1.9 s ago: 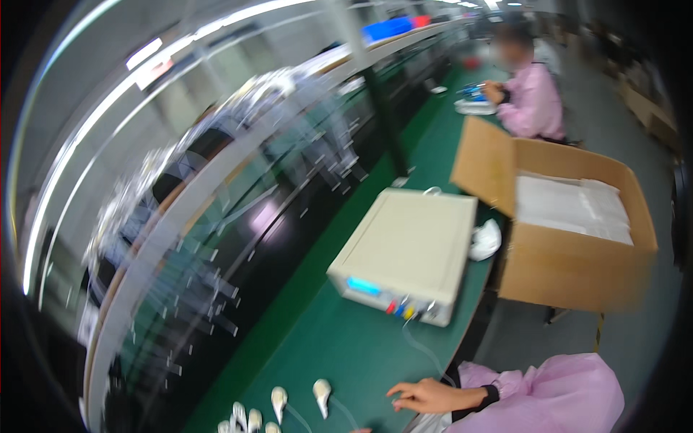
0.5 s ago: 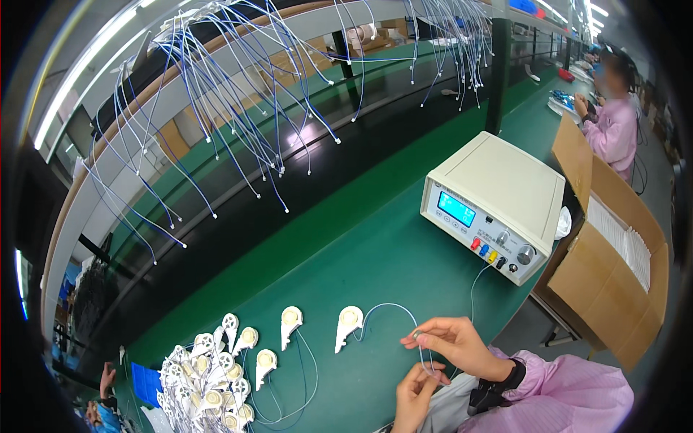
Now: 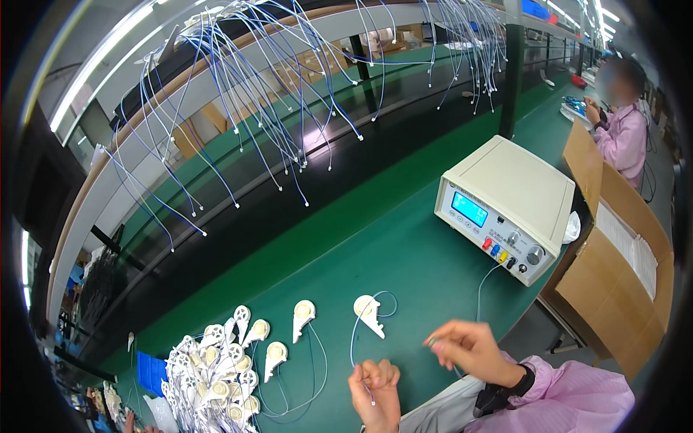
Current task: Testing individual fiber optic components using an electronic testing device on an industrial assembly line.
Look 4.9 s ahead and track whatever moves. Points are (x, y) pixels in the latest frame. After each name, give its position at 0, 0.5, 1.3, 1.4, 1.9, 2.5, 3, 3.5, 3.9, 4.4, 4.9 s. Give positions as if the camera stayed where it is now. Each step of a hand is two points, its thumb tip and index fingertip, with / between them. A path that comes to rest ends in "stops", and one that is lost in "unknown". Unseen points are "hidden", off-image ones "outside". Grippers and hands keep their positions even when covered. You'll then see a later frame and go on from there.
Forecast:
small dark test probe with white lead: (432, 342) (401, 409) (386, 391) (386, 391) (387, 396) (385, 398) (403, 385) (441, 369) (443, 361) stops
left hand: (354, 366)/(371, 379) (350, 384)/(374, 395) (362, 391)/(366, 390) (363, 392)/(367, 389) (362, 396)/(368, 395) (360, 396)/(366, 398) (381, 383)/(384, 386) outside/(282, 432) (338, 408)/(308, 389) (363, 383)/(337, 366) (372, 388)/(352, 372)
right hand: (435, 347)/(427, 344) (396, 417)/(388, 409) (388, 399)/(380, 385) (386, 401)/(378, 385) (385, 403)/(385, 391) (386, 405)/(388, 397) (400, 391)/(400, 381) (426, 376)/(424, 368) (429, 370)/(426, 362) stops

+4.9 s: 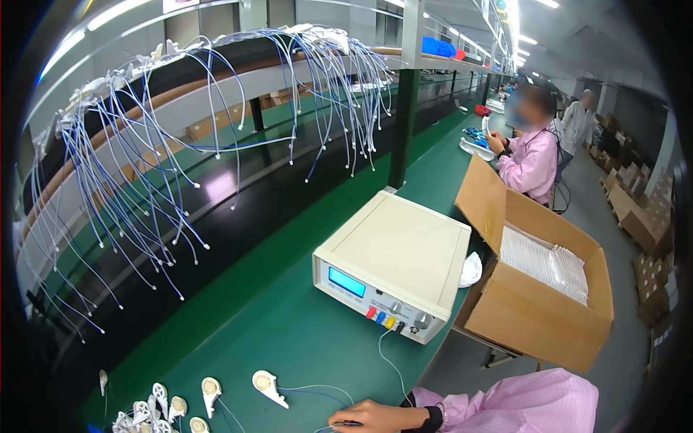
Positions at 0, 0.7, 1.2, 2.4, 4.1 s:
white plastic component with blue-white wire: (103, 379) (103, 379) (103, 379) (103, 379) (158, 327)
left hand: outside outside outside outside (167, 352)/(165, 350)
right hand: outside/(335, 427) (336, 432)/(329, 426) (341, 432)/(337, 425) outside (366, 406)/(358, 401)

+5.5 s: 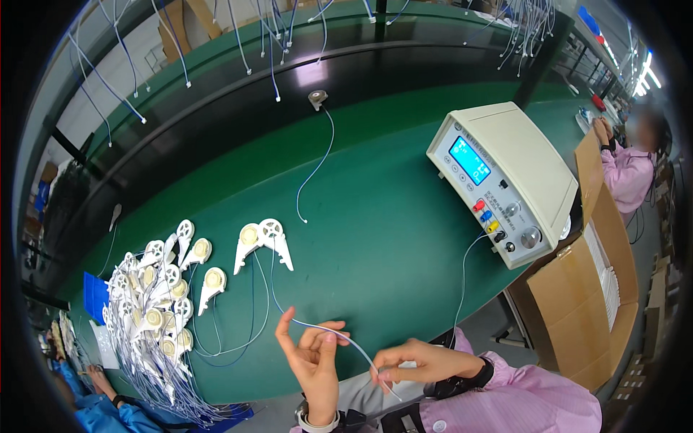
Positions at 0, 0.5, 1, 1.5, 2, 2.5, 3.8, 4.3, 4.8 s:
white plastic component with blue-white wire: (272, 234) (271, 236) (272, 235) (272, 235) (274, 234) (294, 292) (276, 346) (233, 378) (287, 378)
small dark test probe with white lead: hidden hidden (383, 358) (379, 358) (379, 359) (395, 365) (466, 336) (464, 341) (446, 349)
left hand: (331, 333)/(294, 309) (378, 370)/(378, 368) (355, 363)/(354, 354) (360, 362)/(355, 360) (358, 362)/(356, 359) (381, 361)/(378, 362) (275, 370)/(265, 359) (270, 397)/(280, 393) outside
right hand: (382, 379)/(374, 383) (379, 344)/(371, 342) (379, 365)/(382, 350) (382, 364)/(382, 349) (378, 366)/(377, 352) (393, 370)/(391, 357) (458, 340)/(458, 331) (457, 346)/(455, 336) (441, 356)/(438, 344)

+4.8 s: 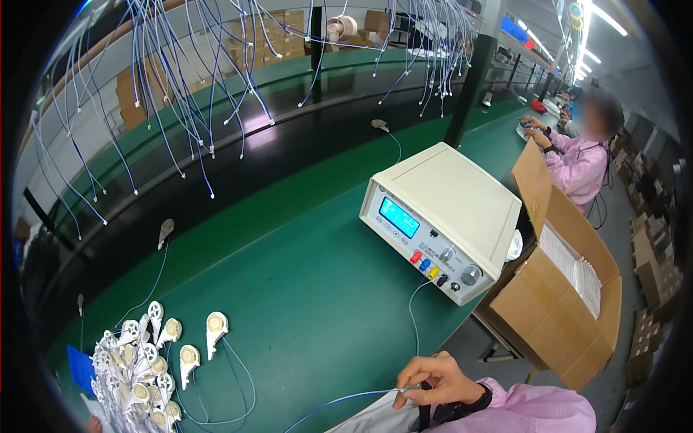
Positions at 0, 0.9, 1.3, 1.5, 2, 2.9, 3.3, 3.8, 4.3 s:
white plastic component with blue-white wire: (262, 431) (338, 413) (328, 409) (331, 402) (256, 167) (406, 139) stops
small dark test probe with white lead: (409, 389) (385, 410) (382, 413) (375, 415) (388, 379) stops
right hand: (406, 396)/(400, 386) (387, 416)/(377, 407) (384, 423)/(378, 410) (381, 419)/(368, 412) (373, 382)/(359, 376) stops

